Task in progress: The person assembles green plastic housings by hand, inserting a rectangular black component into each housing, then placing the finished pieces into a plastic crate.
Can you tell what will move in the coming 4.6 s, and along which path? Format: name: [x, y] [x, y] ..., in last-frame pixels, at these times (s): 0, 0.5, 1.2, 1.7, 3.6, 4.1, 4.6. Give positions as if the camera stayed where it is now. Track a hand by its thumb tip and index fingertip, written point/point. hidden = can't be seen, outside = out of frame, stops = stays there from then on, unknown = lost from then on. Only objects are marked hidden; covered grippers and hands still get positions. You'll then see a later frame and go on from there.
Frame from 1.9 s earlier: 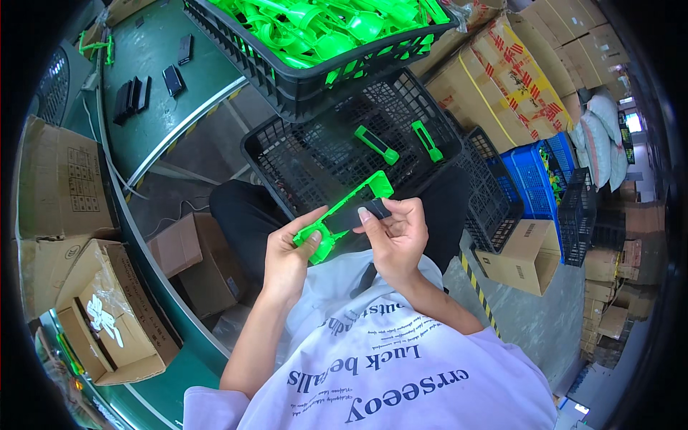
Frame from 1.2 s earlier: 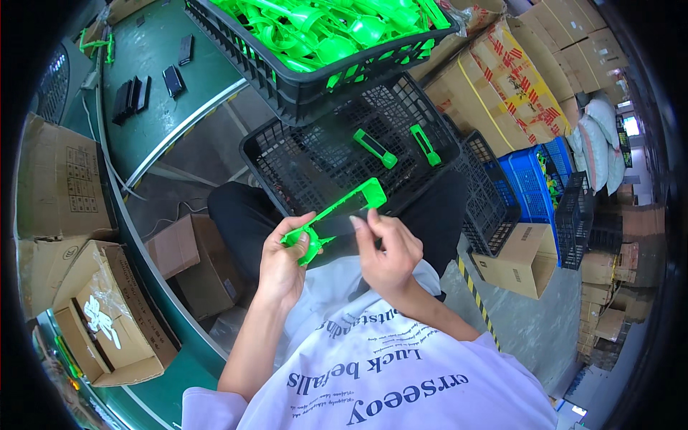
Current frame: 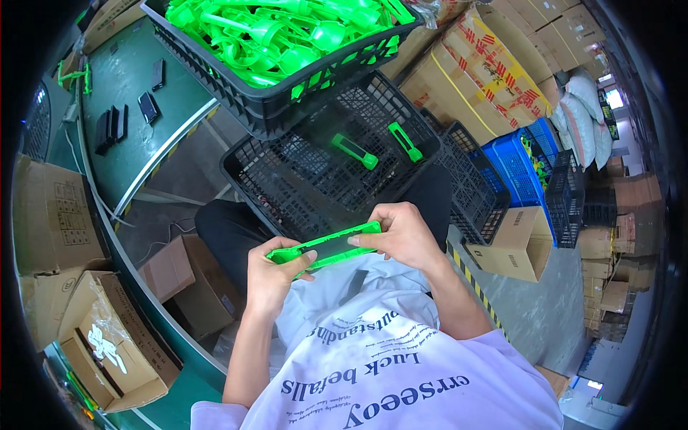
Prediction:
green plastic housing: [324, 247] [322, 253] [323, 256] [333, 246] [318, 192] stops
black rectangular panel: [329, 247] [328, 253] [329, 257] [339, 246] [322, 194] stops
green plastic housing: hidden hidden hidden hidden [189, 195] [212, 185] [222, 187]
left hand: [314, 253]/[307, 254] [314, 257]/[306, 258] [316, 259]/[307, 260] [318, 254]/[296, 233] [193, 215]/[209, 206] [215, 203]/[231, 196] [224, 205]/[241, 197]
right hand: [355, 239]/[372, 239] [357, 245]/[377, 246] [358, 249]/[376, 247] [366, 256]/[376, 214] [148, 111]/[161, 102] [164, 69]/[171, 55] [162, 73]/[175, 58]

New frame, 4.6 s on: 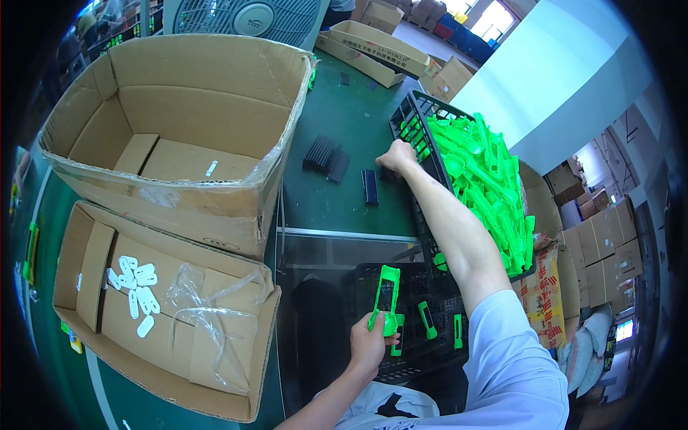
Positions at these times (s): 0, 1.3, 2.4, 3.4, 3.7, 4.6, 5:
green plastic housing: [385, 300] [399, 301] [403, 316] [400, 337] [400, 343] [392, 346] [415, 343]
black rectangular panel: [387, 172] [396, 283] [407, 328] [403, 338] [402, 344] [399, 345] [418, 341]
left hand: [381, 314]/[391, 316] [397, 318]/[403, 316] [412, 339]/[416, 333] [406, 350]/[410, 351] [414, 357]/[412, 356] [414, 357]/[408, 358] [400, 358]/[382, 314]
right hand: [380, 162]/[393, 161] [429, 294]/[419, 284] [443, 340]/[454, 333] [454, 341]/[471, 331] [450, 352]/[463, 355] [435, 367]/[456, 341] [487, 335]/[508, 316]

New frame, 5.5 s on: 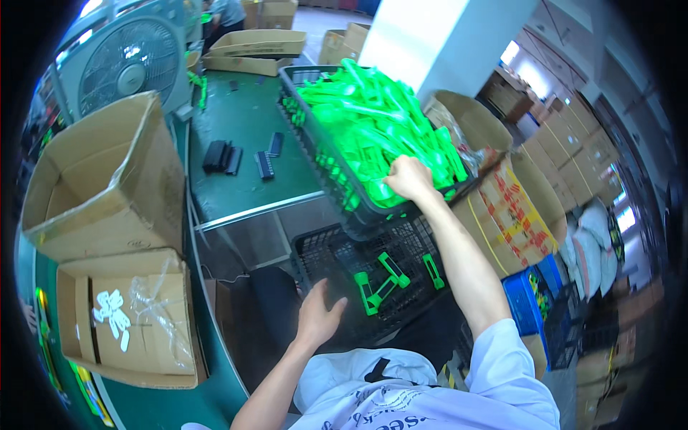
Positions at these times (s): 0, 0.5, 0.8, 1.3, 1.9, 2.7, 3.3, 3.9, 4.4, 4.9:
green plastic housing: hidden [292, 226] [272, 233] [291, 234] [304, 239] [297, 247] [325, 260] [321, 260] [326, 258] [338, 265]
black rectangular panel: hidden hidden hidden hidden [290, 131] [305, 216] [344, 258] [336, 260] [342, 259] [343, 263]
left hand: [342, 301]/[322, 279] [316, 275]/[308, 250] [273, 261]/[280, 257] [285, 260]/[293, 257] [296, 263]/[302, 259] [297, 266]/[299, 251] [317, 270]/[324, 269] [317, 270]/[318, 268] [311, 268]/[319, 266] [320, 275]/[319, 280]
right hand: [391, 179]/[396, 177] [309, 238]/[319, 242] [269, 194]/[281, 201] [276, 142]/[286, 134] [289, 131]/[299, 129] [298, 217]/[296, 211] [344, 247]/[343, 240] [338, 251]/[340, 239] [348, 253]/[355, 240] [354, 250]/[361, 242]

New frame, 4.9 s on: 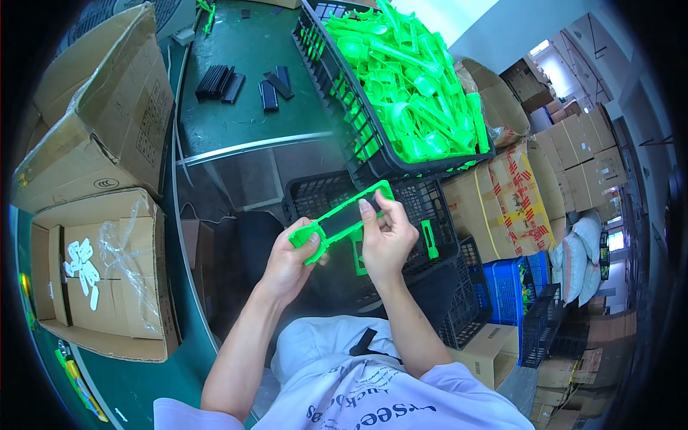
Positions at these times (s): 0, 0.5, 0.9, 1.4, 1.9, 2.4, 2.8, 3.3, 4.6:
green plastic housing: [340, 220] [338, 233] [342, 242] [338, 245] [336, 245] [342, 257] [333, 279] stops
black rectangular panel: [345, 218] [342, 231] [345, 241] [342, 245] [341, 242] [347, 255] [333, 275] stops
green plastic housing: hidden hidden hidden hidden hidden hidden hidden [292, 175] [301, 204]
black rectangular panel: [278, 85] [278, 85] [278, 85] [278, 85] [278, 85] [278, 85] [278, 85] [278, 85] [281, 145]
left hand: [321, 231]/[318, 237] [319, 240]/[316, 244] [330, 248]/[327, 242] [335, 248]/[325, 248] [332, 250]/[322, 252] [340, 258]/[325, 243] [337, 251]/[311, 228] [268, 207]/[301, 192] [292, 217]/[302, 212]
right hand: [363, 206]/[373, 199] [373, 217]/[397, 196] [373, 237]/[390, 235] [369, 241]/[390, 239] [377, 258]/[386, 212] [390, 265]/[397, 227] [401, 128]/[415, 128] [295, 205]/[304, 200] [291, 137]/[297, 128]

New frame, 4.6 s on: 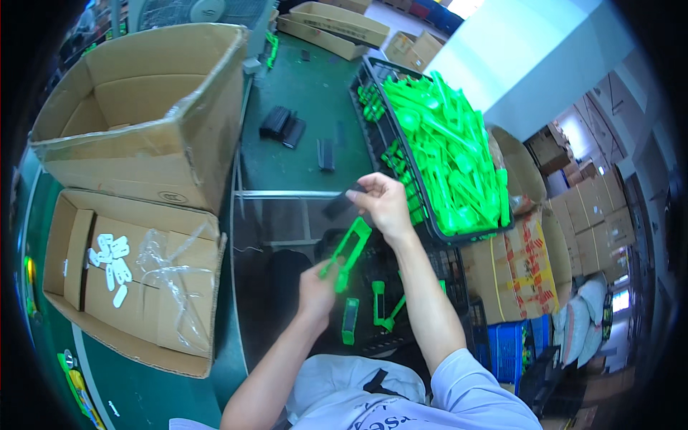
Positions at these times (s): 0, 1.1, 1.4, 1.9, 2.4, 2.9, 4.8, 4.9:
green plastic housing: [346, 254] [381, 277] [379, 281] [382, 297] [381, 299] [387, 302] hidden hidden
black rectangular panel: [343, 201] [394, 281] [388, 282] [391, 297] [390, 300] [399, 301] hidden hidden
left hand: [337, 265]/[345, 261] [366, 292]/[373, 281] [360, 294]/[365, 291] [368, 298]/[368, 295] [372, 302]/[365, 299] [373, 307]/[366, 297] [331, 263]/[337, 263] [342, 268]/[349, 268]
right hand: [349, 194]/[355, 186] [407, 270]/[415, 262] [406, 275]/[413, 267] [406, 294]/[417, 295] [404, 297]/[419, 301] [405, 315]/[432, 274] [349, 138]/[355, 139] [344, 132]/[351, 126]

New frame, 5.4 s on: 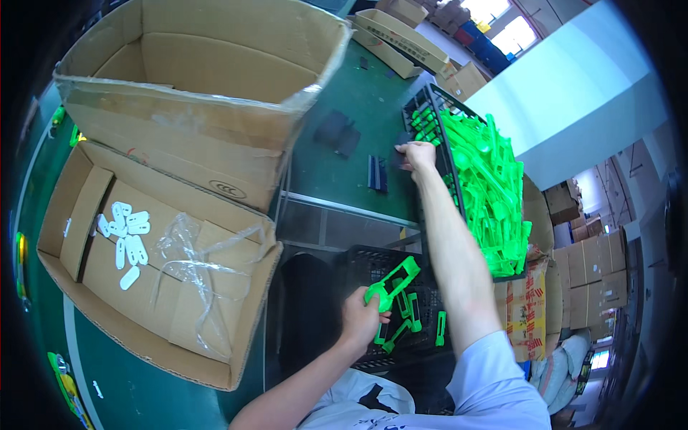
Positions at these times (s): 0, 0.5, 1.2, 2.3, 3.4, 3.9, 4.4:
green plastic housing: [392, 285] [384, 291] [402, 299] [398, 298] [389, 296] [381, 286] [369, 278]
black rectangular panel: [402, 150] [398, 271] [403, 298] [417, 305] [408, 314] [400, 313] [408, 313]
left hand: [377, 296]/[382, 296] [374, 298]/[381, 285] [390, 306]/[392, 303] [381, 324]/[386, 315] [384, 313]/[381, 309] [374, 311]/[379, 306] [368, 298]/[368, 293]
right hand: [395, 150]/[400, 149] [410, 278]/[405, 267] [409, 310]/[417, 297] [416, 302]/[422, 301] [416, 311]/[420, 309] [406, 311]/[409, 313] [421, 311]/[423, 311]

